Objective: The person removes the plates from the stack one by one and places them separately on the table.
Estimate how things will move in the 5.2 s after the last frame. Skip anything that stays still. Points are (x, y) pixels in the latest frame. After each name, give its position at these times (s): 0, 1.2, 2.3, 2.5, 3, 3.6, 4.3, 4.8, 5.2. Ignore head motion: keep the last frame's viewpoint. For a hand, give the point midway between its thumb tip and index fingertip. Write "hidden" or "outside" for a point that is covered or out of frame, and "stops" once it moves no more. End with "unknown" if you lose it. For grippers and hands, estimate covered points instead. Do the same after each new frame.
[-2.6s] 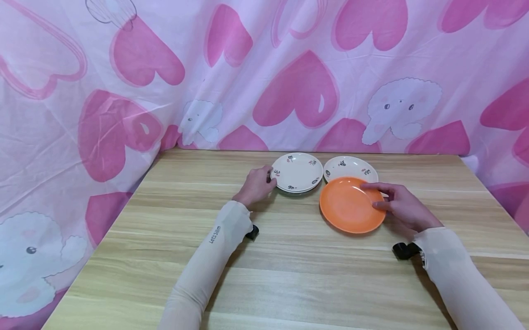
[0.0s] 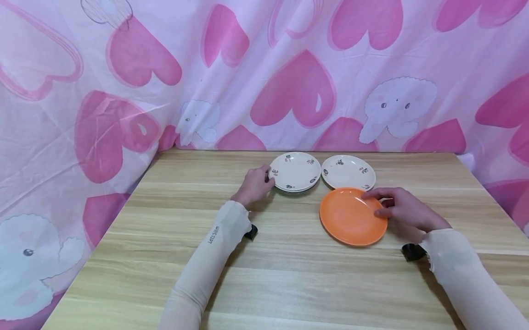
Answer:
right hand: (370, 208) (373, 216) (372, 203) (369, 194) (352, 171) (324, 168) (317, 172) stops

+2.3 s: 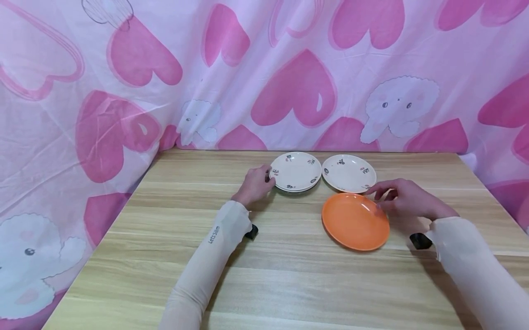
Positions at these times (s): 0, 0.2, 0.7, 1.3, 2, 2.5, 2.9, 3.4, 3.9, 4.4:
right hand: (373, 203) (370, 194) (353, 171) (324, 168) (318, 172) stops

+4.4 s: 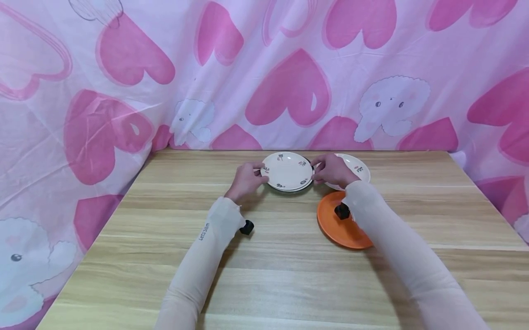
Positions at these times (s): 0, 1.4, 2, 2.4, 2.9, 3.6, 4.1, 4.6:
cream plate with small rim motifs: (287, 171) (278, 175) (277, 175) (276, 172) (270, 169) (260, 168) (251, 167) (242, 167)
left hand: (267, 172) (261, 173) (262, 175) (261, 171) (254, 169) (245, 168) (235, 168) (226, 168)

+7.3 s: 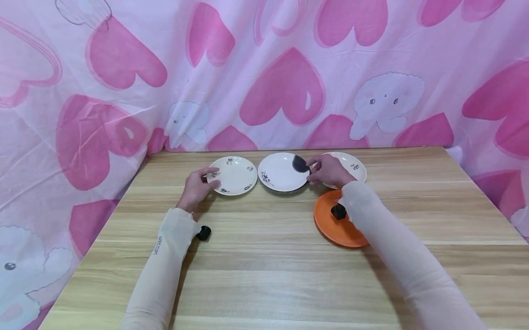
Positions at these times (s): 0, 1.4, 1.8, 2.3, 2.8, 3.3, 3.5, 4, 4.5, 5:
left hand: (217, 175) (215, 171) (217, 166) (233, 164) (243, 162) (252, 165) (254, 166) (256, 167) (258, 168) (266, 171)

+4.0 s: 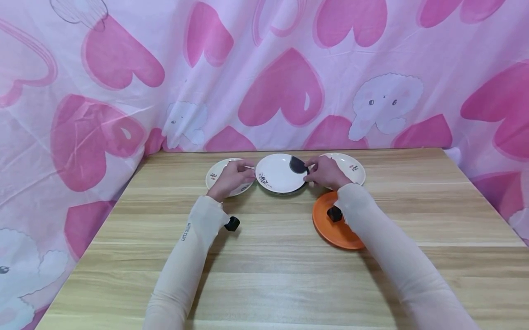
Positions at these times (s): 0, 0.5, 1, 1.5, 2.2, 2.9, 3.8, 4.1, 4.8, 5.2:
white plate with black patch: (281, 172) (281, 173) (280, 173) (275, 172) (269, 172) (264, 177) (262, 178) (261, 180) (258, 184) (257, 185)
left hand: (255, 168) (257, 169) (265, 172) (259, 172) (252, 172) (245, 176) (244, 177) (243, 178) (240, 181) (238, 182)

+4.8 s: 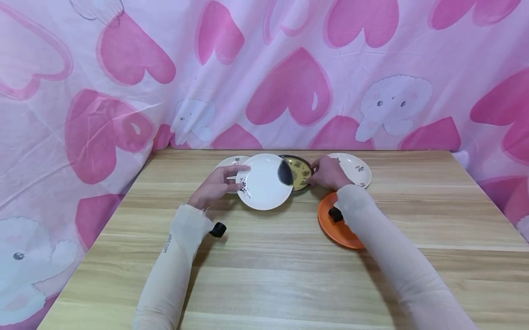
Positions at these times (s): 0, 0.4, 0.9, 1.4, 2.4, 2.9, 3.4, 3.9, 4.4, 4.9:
white plate with black patch: (264, 182) (263, 182) (255, 185) (251, 188) (239, 192) (233, 196) (231, 200) (231, 205) (229, 211) (229, 214)
left hand: (246, 178) (244, 179) (237, 182) (232, 184) (220, 189) (213, 193) (210, 197) (210, 200) (209, 206) (210, 207)

